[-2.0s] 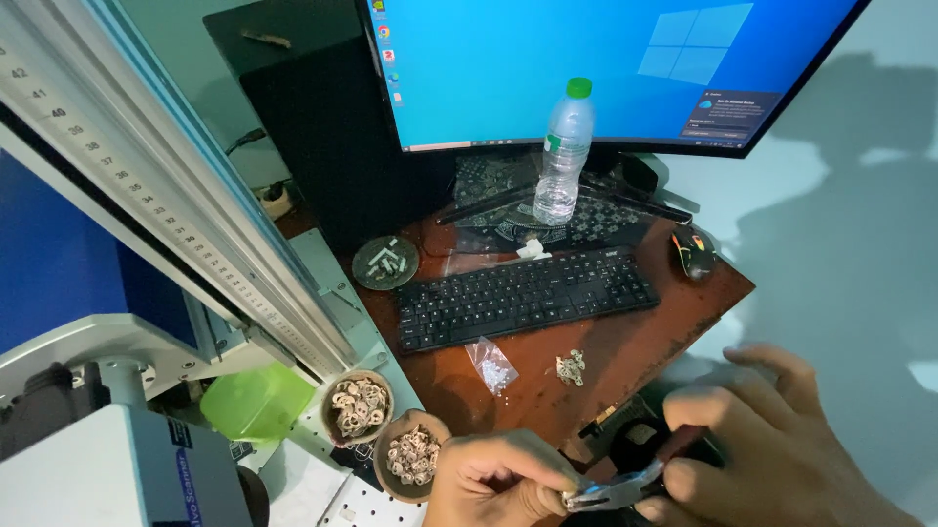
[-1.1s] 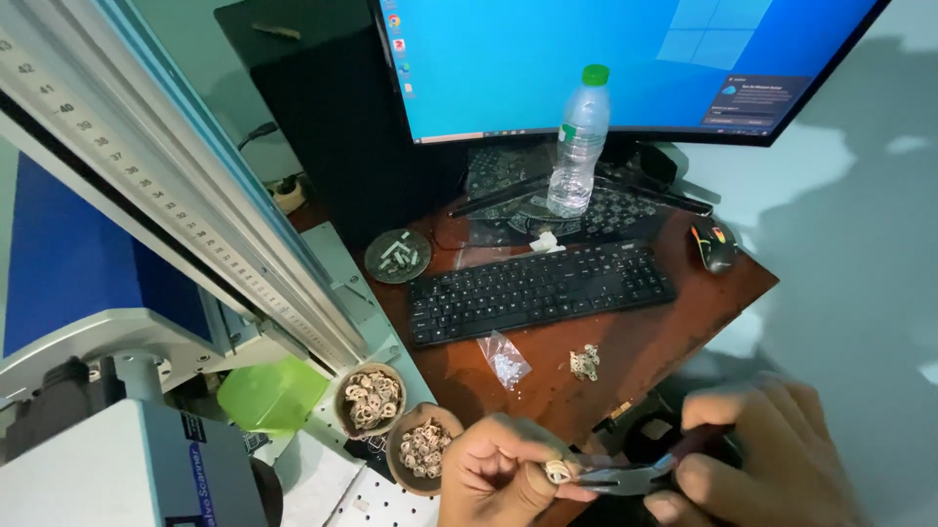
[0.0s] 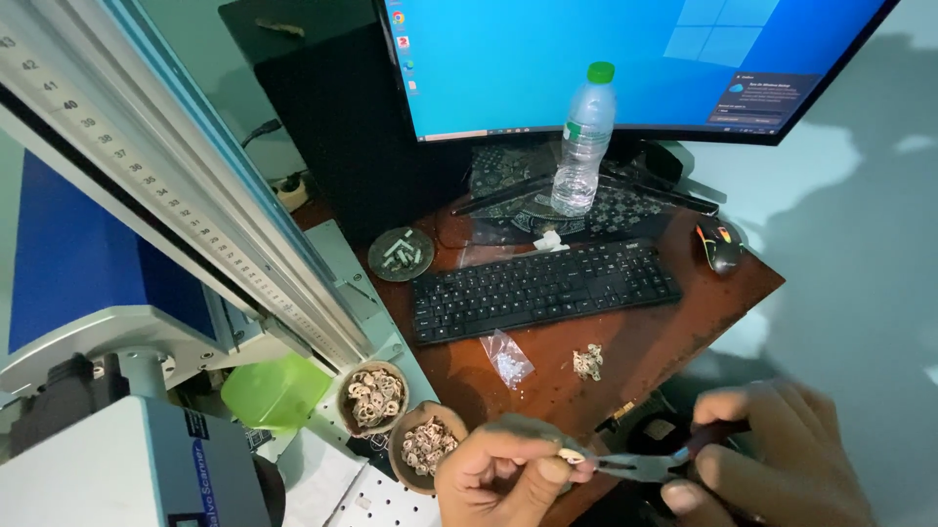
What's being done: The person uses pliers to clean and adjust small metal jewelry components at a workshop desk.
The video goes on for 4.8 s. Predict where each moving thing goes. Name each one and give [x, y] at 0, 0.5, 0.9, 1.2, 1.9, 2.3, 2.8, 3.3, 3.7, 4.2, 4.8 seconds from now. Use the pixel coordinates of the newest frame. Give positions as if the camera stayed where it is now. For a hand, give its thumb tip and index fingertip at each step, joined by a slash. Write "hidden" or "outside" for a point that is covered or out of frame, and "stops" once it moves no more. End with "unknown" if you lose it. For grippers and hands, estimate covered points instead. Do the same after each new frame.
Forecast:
red-handled needle-nose pliers: [670, 465] [653, 475] [650, 476] [646, 470] [632, 453] [628, 470] [632, 469] [624, 476] [619, 478] [608, 466] [611, 478]
small gold jewelry pendant: [572, 457] [578, 467] [581, 470] [578, 463] [571, 443] [568, 462] [559, 460] [561, 470] [560, 472] [541, 440] [535, 422]
left hand: [565, 461]/[555, 445] [571, 460]/[562, 453] [574, 458]/[566, 455] [572, 453]/[566, 451] [564, 444]/[558, 433] [555, 447]/[565, 448] [541, 457]/[565, 438] [547, 467]/[570, 449] [561, 458]/[579, 447] [527, 432]/[532, 456] [514, 419]/[518, 434]
right hand: [670, 465]/[716, 496] [665, 477]/[705, 489] [660, 482]/[692, 489] [657, 469]/[682, 494] [644, 459]/[668, 483] [664, 483]/[631, 481] [642, 466]/[666, 492] [634, 477]/[668, 502] [629, 472]/[643, 506] [620, 465]/[642, 495] [596, 458]/[577, 467]

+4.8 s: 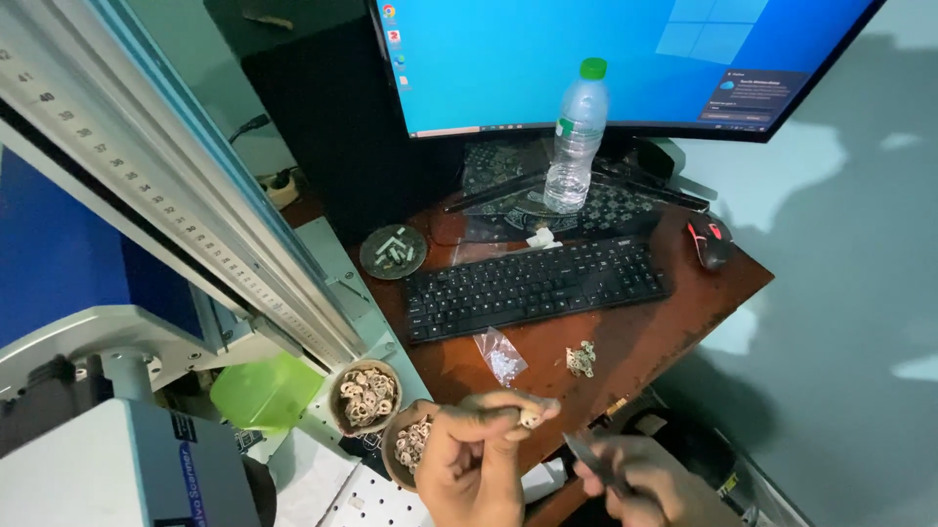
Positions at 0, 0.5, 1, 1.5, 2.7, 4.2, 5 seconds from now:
red-handled needle-nose pliers: [605, 473] [566, 439] [638, 372] [595, 344] hidden [549, 353] [570, 346]
small gold jewelry pendant: [531, 419] [529, 417] [584, 416] hidden hidden hidden hidden
left hand: [510, 416]/[514, 431] [525, 415]/[518, 424] [569, 412]/[571, 392] [473, 401]/[474, 371] [429, 443]/[447, 416] [500, 422]/[512, 401] [505, 417]/[511, 403]
right hand: [590, 453]/[571, 463] [576, 466]/[556, 466] [591, 408]/[644, 416] [596, 358]/[610, 365] [437, 420]/[445, 406] [520, 404]/[520, 385] [575, 348]/[548, 390]

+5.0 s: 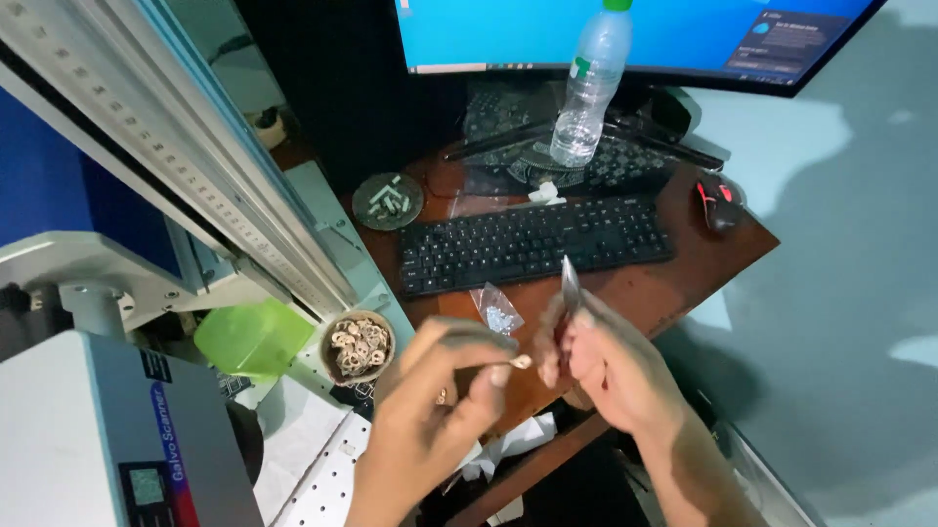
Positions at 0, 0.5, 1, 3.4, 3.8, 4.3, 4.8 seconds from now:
red-handled needle-nose pliers: [573, 305] [525, 349] [512, 344] [622, 412] [632, 438] [653, 417] [634, 398]
small gold jewelry pendant: [522, 362] [449, 332] [463, 331] [582, 443] [584, 448] [586, 453] [587, 439]
left hand: [505, 374]/[511, 360] [432, 341]/[439, 338] [448, 340]/[454, 331] [567, 409]/[589, 449] [570, 421]/[588, 433] [576, 454]/[586, 426] [577, 428]/[586, 414]
right hand: [578, 307]/[548, 350] [511, 358]/[528, 357] [516, 355]/[520, 344] [589, 437]/[573, 439] [589, 427]/[585, 447] [602, 432]/[607, 457] [599, 420]/[596, 433]

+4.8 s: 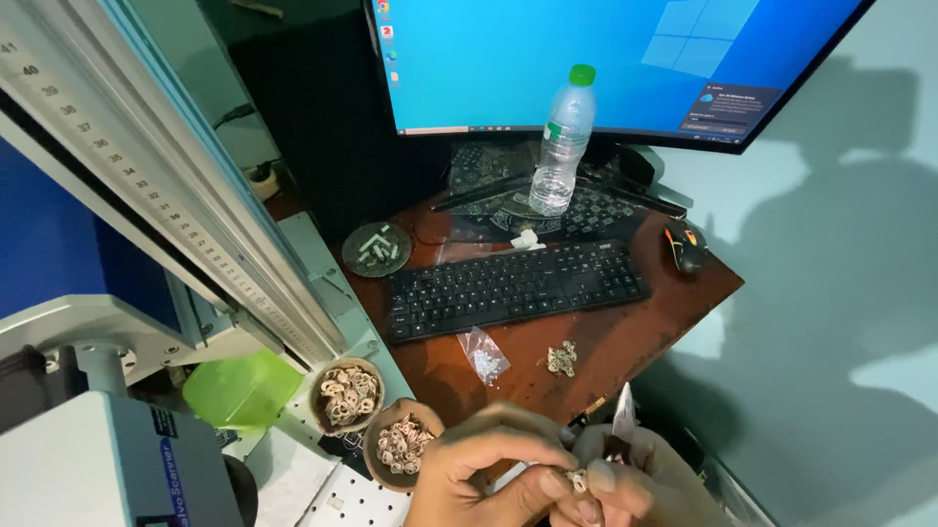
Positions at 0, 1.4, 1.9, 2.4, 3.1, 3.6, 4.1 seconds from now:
red-handled needle-nose pliers: [620, 438] [649, 497] [645, 500] [650, 497] [649, 499] [649, 505] [650, 510]
small gold jewelry pendant: [577, 480] [580, 521] outside [583, 522] [581, 521] outside outside
left hand: [567, 469]/[575, 455] [572, 496]/[583, 488] [573, 499]/[585, 490] [575, 496]/[582, 490] [573, 496]/[583, 491] [575, 507]/[584, 506] [579, 508]/[589, 506]
right hand: [588, 461]/[587, 474] [656, 498]/[701, 499] [657, 495]/[686, 480] [652, 493]/[703, 503] [648, 494]/[705, 506] [646, 498]/[711, 509] [647, 493]/[715, 521]

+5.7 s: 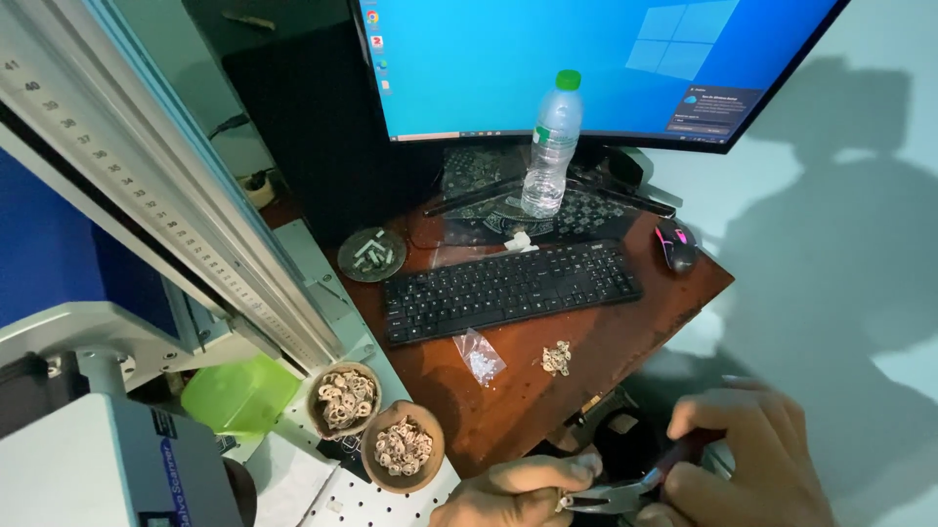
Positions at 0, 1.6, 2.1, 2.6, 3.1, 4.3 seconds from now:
left hand: [561, 514]/[580, 471] [563, 485]/[586, 469] [546, 510]/[587, 486] [539, 512]/[587, 491] [569, 480]/[601, 473] [555, 510]/[576, 490]
right hand: [636, 472]/[690, 510] [645, 469]/[669, 505] [671, 474]/[664, 476] [643, 466]/[669, 502] [622, 493]/[678, 514] [702, 465]/[689, 467]

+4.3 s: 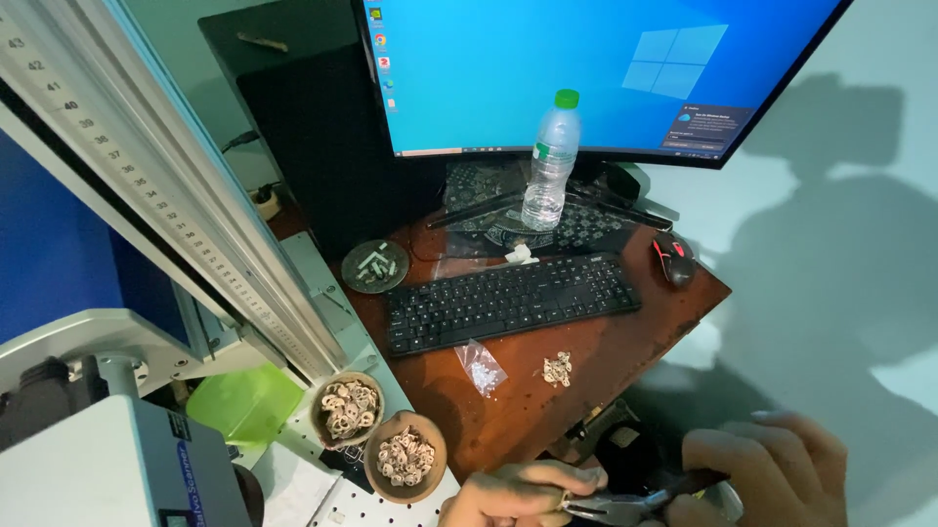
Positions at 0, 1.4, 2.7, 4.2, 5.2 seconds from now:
red-handled needle-nose pliers: [642, 505] [645, 434] [641, 463] [605, 448] [694, 496]
small gold jewelry pendant: [564, 501] [582, 469] [566, 408] [564, 415] [607, 485]
left hand: [556, 510]/[576, 490] [571, 462]/[553, 434] [553, 412]/[565, 422] [546, 421]/[560, 429] [597, 470]/[604, 489]
right hand: [698, 465]/[686, 467] [601, 464]/[645, 475] [645, 469]/[604, 459] [612, 485]/[591, 473] [622, 484]/[633, 503]

